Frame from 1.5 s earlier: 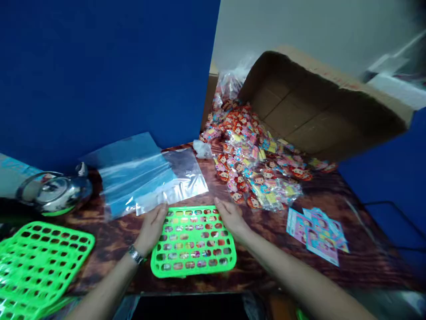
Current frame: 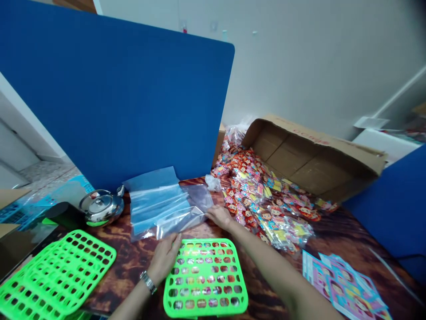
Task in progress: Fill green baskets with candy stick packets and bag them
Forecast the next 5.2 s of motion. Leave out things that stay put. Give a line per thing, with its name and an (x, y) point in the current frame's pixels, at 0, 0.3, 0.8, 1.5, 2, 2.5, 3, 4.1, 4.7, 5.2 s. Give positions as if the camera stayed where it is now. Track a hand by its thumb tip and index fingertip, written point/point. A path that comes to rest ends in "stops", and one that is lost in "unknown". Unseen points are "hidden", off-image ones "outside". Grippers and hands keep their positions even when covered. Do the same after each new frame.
clear plastic bag: (186, 212) (192, 205) (187, 210) (187, 209) (213, 181) (212, 176) (185, 200) (191, 221) (195, 223) (196, 225)
clear plastic bag: hidden hidden hidden hidden (166, 223) (144, 221) (142, 225) stops
left hand: (180, 234)/(182, 242) (189, 219)/(192, 207) (179, 213)/(178, 217) (168, 215)/(173, 202) (173, 229)/(179, 218) (167, 219)/(164, 213) (189, 197)/(174, 184) (176, 204)/(177, 201) (187, 219)/(170, 194) (191, 211)/(177, 185)
right hand: (205, 212)/(208, 216) (196, 205)/(199, 212) (200, 212)/(199, 213) (196, 197)/(200, 205) (233, 166)/(232, 172) (228, 164)/(227, 164) (197, 201)/(194, 202) (193, 206)/(190, 202) (194, 208)/(201, 209) (196, 208)/(196, 217)

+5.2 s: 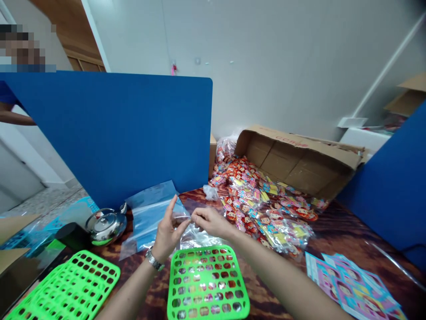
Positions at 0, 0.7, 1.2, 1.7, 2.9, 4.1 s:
clear plastic bag: (193, 231) (193, 220) (200, 214) (189, 223) (195, 219) (224, 233)
left hand: (188, 219)/(174, 196) (185, 219)/(186, 215) (182, 222)/(168, 203) (171, 229)/(174, 209) (181, 223)/(171, 204) (200, 236)/(210, 222)
right hand: (192, 217)/(193, 225) (192, 211)/(190, 214) (193, 215)/(189, 215) unknown

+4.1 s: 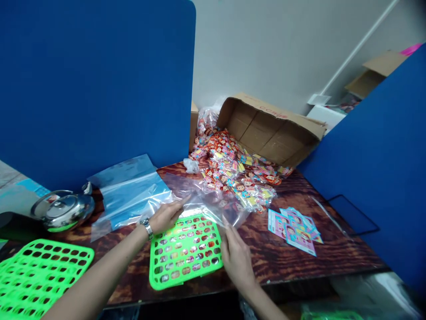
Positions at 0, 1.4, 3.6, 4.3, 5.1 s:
green lidded basket of candy: (186, 251) (205, 260) (210, 262) stops
clear plastic bag: (205, 203) (178, 204) (187, 205) stops
left hand: (181, 208)/(191, 195) (169, 234)/(173, 221) (179, 236)/(185, 225) (183, 217)/(186, 222) (180, 217)/(182, 218)
right hand: (226, 237)/(220, 215) (203, 208)/(195, 195) (220, 226)/(212, 224) (218, 205)/(216, 217) (214, 208)/(213, 211)

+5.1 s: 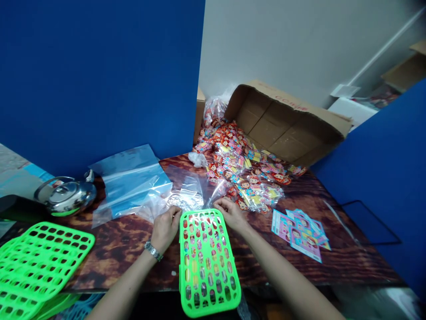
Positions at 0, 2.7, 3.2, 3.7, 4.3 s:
green lidded basket of candy: (208, 260) (201, 264) (200, 269) (171, 237) (161, 235)
clear plastic bag: (188, 197) (191, 194) (187, 205) (174, 193) (172, 195)
left hand: (179, 212)/(182, 212) (175, 248)/(182, 238) (173, 272)/(174, 250) (151, 241)/(165, 234) (139, 242)/(148, 231)
right hand: (216, 205)/(214, 208) (226, 242)/(212, 228) (220, 278)/(210, 251) (220, 237)/(210, 217) (193, 227)/(186, 226)

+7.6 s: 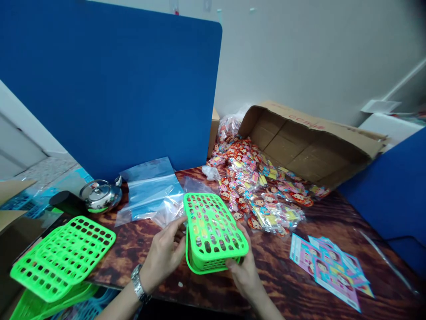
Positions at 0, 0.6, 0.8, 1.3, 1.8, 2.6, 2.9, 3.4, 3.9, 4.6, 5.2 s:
green lidded basket of candy: (213, 231) (210, 233) (207, 232) (208, 230) (198, 238) (194, 233) (193, 248) (190, 257) (193, 258) (195, 226) (193, 222)
clear plastic bag: (192, 207) (189, 209) (187, 210) (188, 212) (190, 217) (189, 219) (193, 232) (191, 240) (192, 241) (190, 218) (190, 222)
left hand: (187, 238)/(190, 217) (172, 242)/(176, 227) (174, 240)/(177, 223) (179, 250)/(176, 234) (179, 245)/(175, 228) (181, 250)/(175, 233) (170, 265)/(171, 243) (165, 271)/(164, 244) (170, 272)/(168, 247) (186, 254)/(182, 229) (186, 250)/(175, 237)
right hand: (230, 258)/(239, 226) (226, 258)/(234, 225) (223, 256)/(231, 225) (221, 254)/(232, 227) (211, 271)/(221, 222) (218, 261)/(220, 233) (229, 207)/(221, 205) (221, 193)/(221, 188) (207, 187)/(206, 179) (207, 252)/(212, 222) (208, 247)/(211, 229)

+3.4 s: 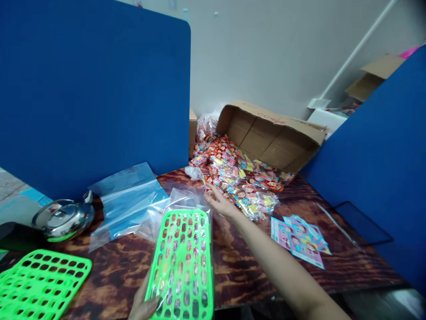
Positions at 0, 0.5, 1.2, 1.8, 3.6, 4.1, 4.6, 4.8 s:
green lidded basket of candy: (182, 264) (186, 264) (184, 231) (181, 227) stops
clear plastic bag: (182, 246) (182, 247) (178, 224) (179, 227) stops
pink and blue label card: (307, 252) (307, 252) (307, 252) (307, 252) (307, 252) (310, 255) (298, 254) (290, 247)
left hand: (157, 288)/(152, 258) (163, 287)/(158, 259) (178, 262)/(171, 236) (177, 259)/(164, 247) unknown
right hand: (206, 192)/(206, 187) (192, 189)/(191, 180) (199, 255)/(201, 222) (199, 249)/(200, 230) (231, 251)/(229, 222) (308, 255)/(305, 232) (311, 257)/(310, 250) (303, 246)/(297, 240)

